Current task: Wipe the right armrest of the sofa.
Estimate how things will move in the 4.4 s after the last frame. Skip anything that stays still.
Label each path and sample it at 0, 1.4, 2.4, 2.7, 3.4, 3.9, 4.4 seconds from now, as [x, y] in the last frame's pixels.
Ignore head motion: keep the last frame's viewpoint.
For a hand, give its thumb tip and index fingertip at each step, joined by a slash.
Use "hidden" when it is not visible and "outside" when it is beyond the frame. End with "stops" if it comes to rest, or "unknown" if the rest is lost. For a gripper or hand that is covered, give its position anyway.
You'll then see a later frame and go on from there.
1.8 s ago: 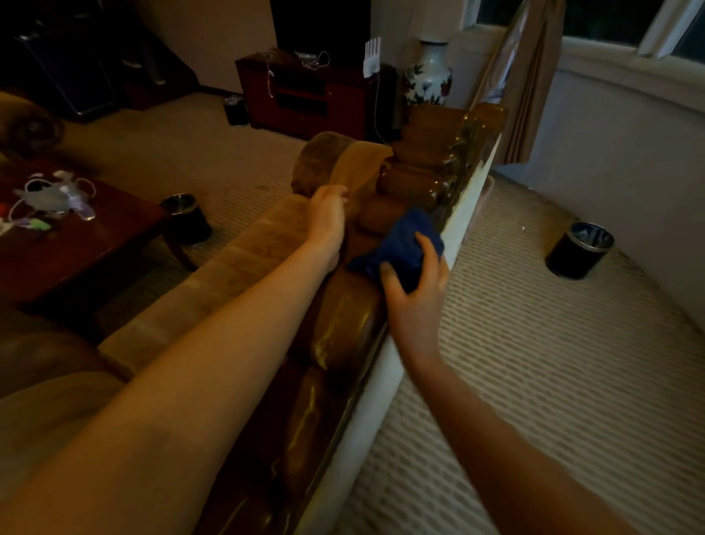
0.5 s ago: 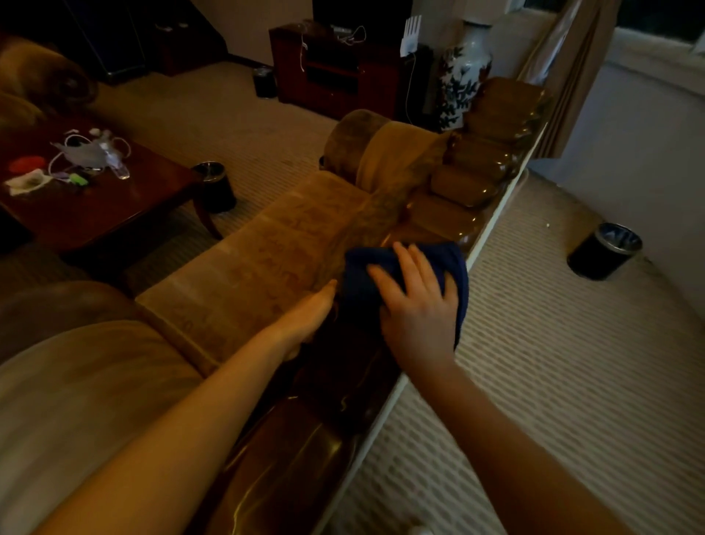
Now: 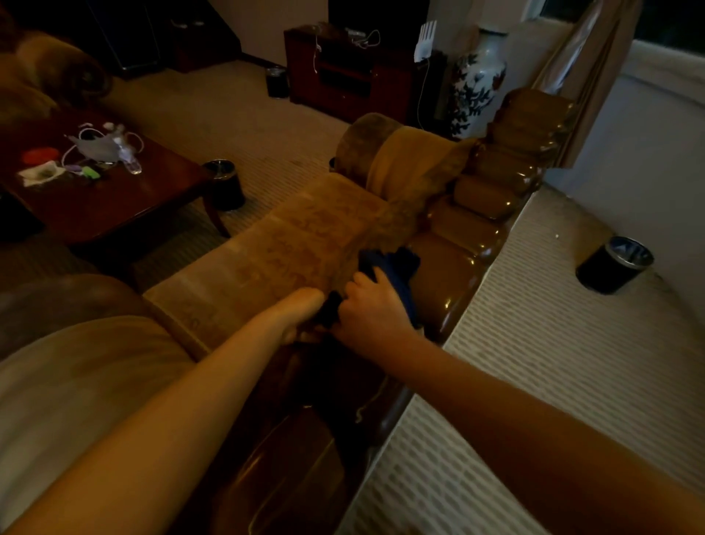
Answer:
dark blue cloth: [386, 281] [364, 320] [341, 363] [395, 350] [394, 420] [383, 413] [363, 422]
left hand: [323, 310]/[334, 314] [267, 310]/[283, 310] [297, 324]/[311, 327] [319, 315]/[334, 323] [375, 341]/[356, 319] [366, 334]/[353, 318] [300, 317]/[301, 313]
right hand: [338, 337]/[350, 322] [292, 348]/[309, 352] [316, 411]/[312, 391] [385, 365]/[385, 341] [381, 425]/[391, 403] [384, 413]/[392, 393] [331, 452]/[324, 406]

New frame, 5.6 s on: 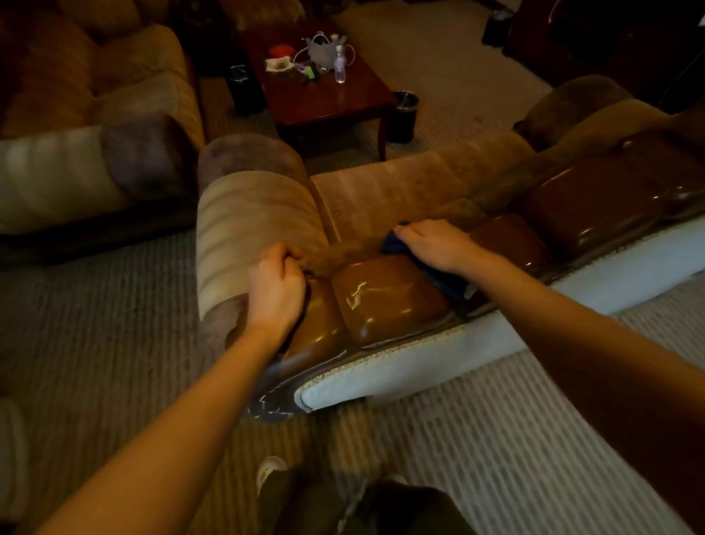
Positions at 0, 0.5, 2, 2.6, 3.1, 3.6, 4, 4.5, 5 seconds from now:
dark blue cloth: [430, 267] [394, 258] [362, 261] [366, 269] [402, 257] [384, 274] [432, 269] [444, 307] [404, 330]
left hand: [288, 254]/[305, 253] [287, 256]/[299, 259] [296, 260]/[307, 261] [294, 260]/[305, 266] [289, 258]/[303, 258] [321, 248]/[328, 261] [400, 251]/[413, 235] [413, 278]/[431, 271] [410, 276]/[428, 266]
right hand: [392, 224]/[399, 253] [381, 219]/[390, 245] [346, 253]/[344, 242] [332, 264]/[333, 268] [378, 231]/[392, 254] [378, 279]/[371, 274] [438, 283]/[434, 277] [435, 311]/[459, 314] [410, 337]/[415, 319]

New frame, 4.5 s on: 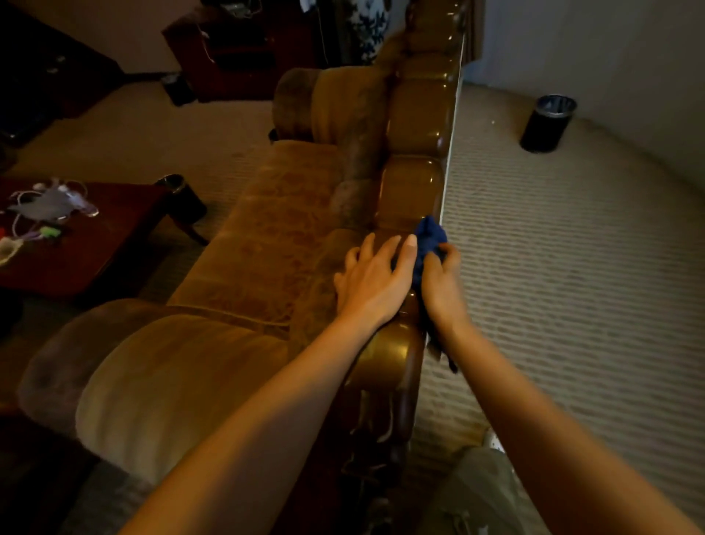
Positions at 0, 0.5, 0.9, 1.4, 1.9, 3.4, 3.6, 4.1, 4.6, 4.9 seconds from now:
dark blue cloth: [427, 245] [428, 283] [407, 236] [418, 243] [425, 285] [351, 349] [381, 279] [360, 336] [391, 395] [391, 400]
left hand: [409, 239]/[400, 231] [405, 240]/[395, 229] [407, 239]/[391, 228] [404, 239]/[391, 231] [399, 239]/[392, 233] [298, 270]/[320, 285] [297, 266]/[321, 280] [301, 271]/[323, 280] [357, 319]/[376, 309] [359, 331]/[379, 310]
right hand: [429, 251]/[436, 240] [438, 280]/[423, 270] [412, 224]/[417, 222] [432, 233]/[423, 230] [433, 295]/[419, 287] [301, 392]/[308, 358] [326, 308]/[339, 282] [311, 395]/[323, 367] [336, 418]/[362, 379] [400, 399]/[440, 375]

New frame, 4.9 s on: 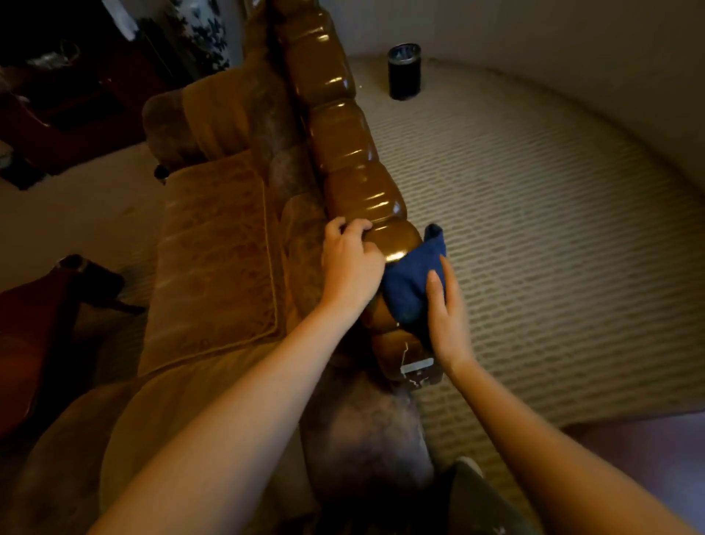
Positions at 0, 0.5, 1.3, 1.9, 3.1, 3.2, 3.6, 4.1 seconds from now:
dark blue cloth: [414, 280] [459, 310] [441, 321] [455, 321] [406, 365] [416, 326] [414, 361] [418, 339]
left hand: [365, 239]/[370, 219] [415, 261]/[422, 251] [418, 261]/[427, 242] [415, 265]/[429, 255] [372, 308]/[398, 294] [362, 304]/[390, 291] [357, 305]/[388, 292] [365, 326]/[395, 315]
right hand: [421, 270]/[439, 242] [408, 291]/[450, 297] [411, 320]/[436, 298] [464, 310]/[448, 313] [380, 352]/[411, 356] [380, 325]/[414, 312] [388, 357]/[414, 358] [385, 328]/[426, 333]

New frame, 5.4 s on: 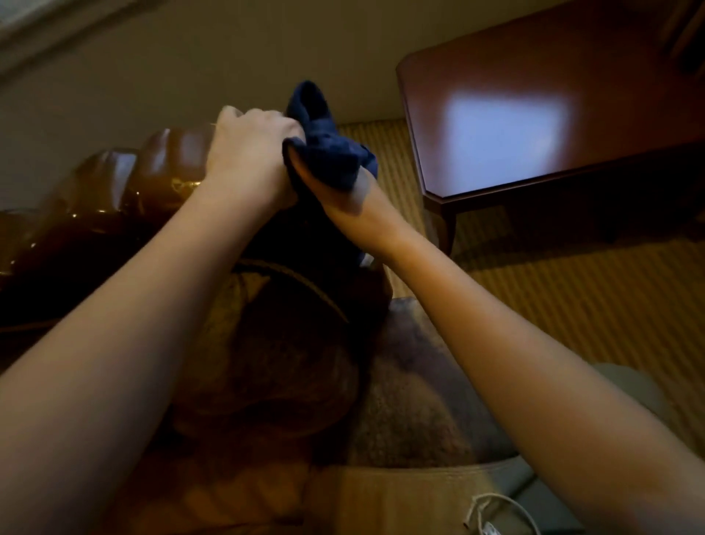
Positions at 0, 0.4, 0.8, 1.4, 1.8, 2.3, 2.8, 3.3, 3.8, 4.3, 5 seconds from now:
dark blue cloth: [326, 152] [390, 241] [331, 130] [337, 126] [380, 231] [405, 275] [321, 157] [143, 103] [331, 185] [328, 130] [403, 286]
left hand: [298, 154]/[295, 161] [303, 132]/[300, 143] [291, 126]/[290, 106] [307, 140]/[293, 140] [294, 136]/[295, 145] [296, 135]/[297, 149] [213, 103]/[250, 72] [57, 122]/[100, 120] [183, 121]/[214, 121] [265, 113]/[252, 141] [253, 101]/[241, 135]
right hand: [309, 167]/[304, 154] [364, 215]/[375, 236] [306, 122]/[294, 142] [318, 120]/[311, 141] [354, 215]/[353, 238] [397, 249]/[397, 266] [305, 183]/[301, 170] [135, 130]/[178, 144] [299, 199]/[296, 204] [302, 124]/[308, 148] [402, 262]/[388, 279]

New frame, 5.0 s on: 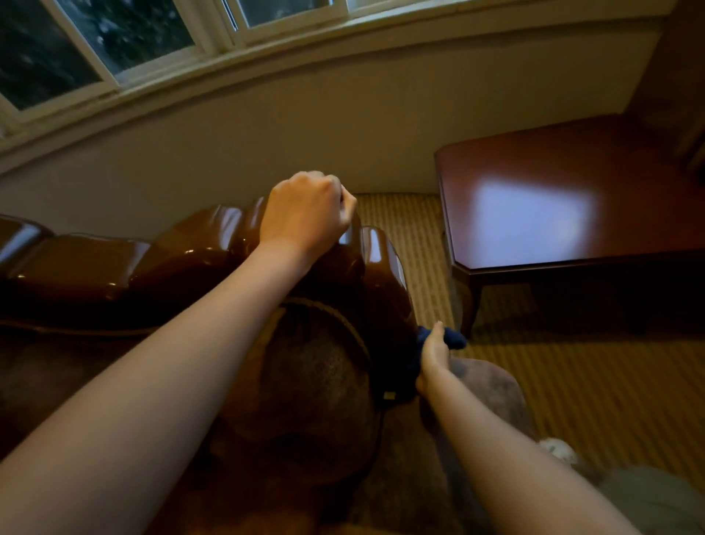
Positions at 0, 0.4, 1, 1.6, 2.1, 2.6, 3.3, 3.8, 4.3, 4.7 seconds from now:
dark blue cloth: [432, 344] [382, 294] [335, 196] [419, 274] [392, 197] [427, 323] [317, 227] [346, 202] [415, 290] [320, 205]
left hand: [339, 183]/[325, 205] [339, 182]/[337, 155] [253, 161]/[249, 142] [258, 175]/[262, 173] [255, 191]/[269, 186] [258, 185]/[264, 181] [251, 183]/[273, 182] [296, 215]/[305, 204] [300, 213]/[297, 201] [242, 186]/[285, 184]
right hand: [433, 321]/[418, 336] [380, 264]/[381, 265] [265, 181]/[269, 186] [408, 247]/[401, 267] [360, 185]/[357, 209] [415, 289]/[398, 319] [315, 181]/[302, 201] [320, 159]/[313, 199] [393, 261]/[396, 273] [329, 311]/[298, 273]

